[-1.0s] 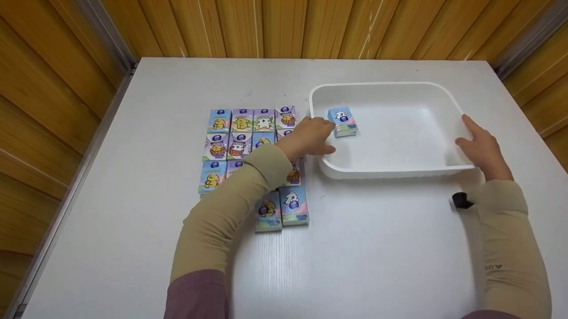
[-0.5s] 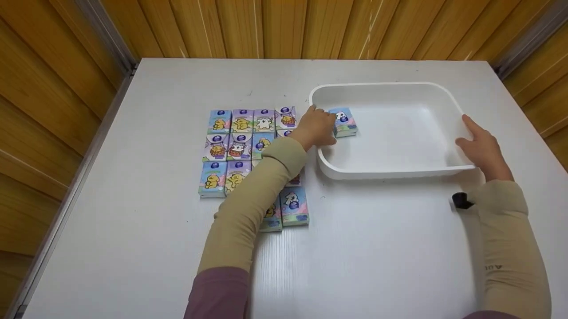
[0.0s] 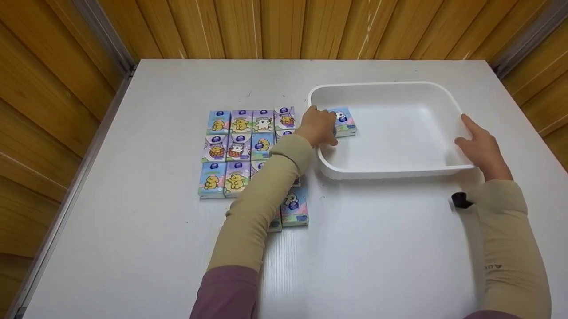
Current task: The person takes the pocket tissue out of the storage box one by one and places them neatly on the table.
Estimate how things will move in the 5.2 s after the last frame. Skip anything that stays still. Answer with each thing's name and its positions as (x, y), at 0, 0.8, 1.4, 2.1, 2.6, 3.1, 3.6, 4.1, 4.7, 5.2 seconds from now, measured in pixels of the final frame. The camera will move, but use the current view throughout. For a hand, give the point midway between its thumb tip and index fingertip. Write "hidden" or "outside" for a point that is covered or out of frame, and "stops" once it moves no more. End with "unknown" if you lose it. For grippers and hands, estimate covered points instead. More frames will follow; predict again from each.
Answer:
blue pocket tissue pack with white cartoon character: (343, 121) (343, 121) (344, 121) (345, 125) (344, 129) (342, 128) (340, 126) (326, 137) (284, 165) (258, 185)
left hand: (339, 134) (343, 133) (343, 130) (340, 129) (339, 134) (339, 133) (337, 133) (325, 141) (286, 167) (261, 188)

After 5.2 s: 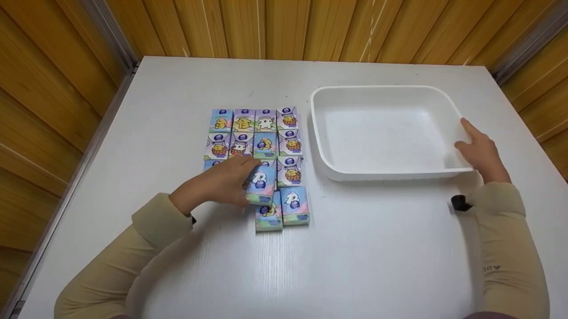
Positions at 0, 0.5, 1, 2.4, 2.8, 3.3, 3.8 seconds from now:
blue pocket tissue pack with white cartoon character: (260, 183) (249, 200) (244, 206) (241, 210) stops
left hand: (263, 187) (251, 202) (244, 209) (260, 180) (264, 143) (249, 111) (239, 89)

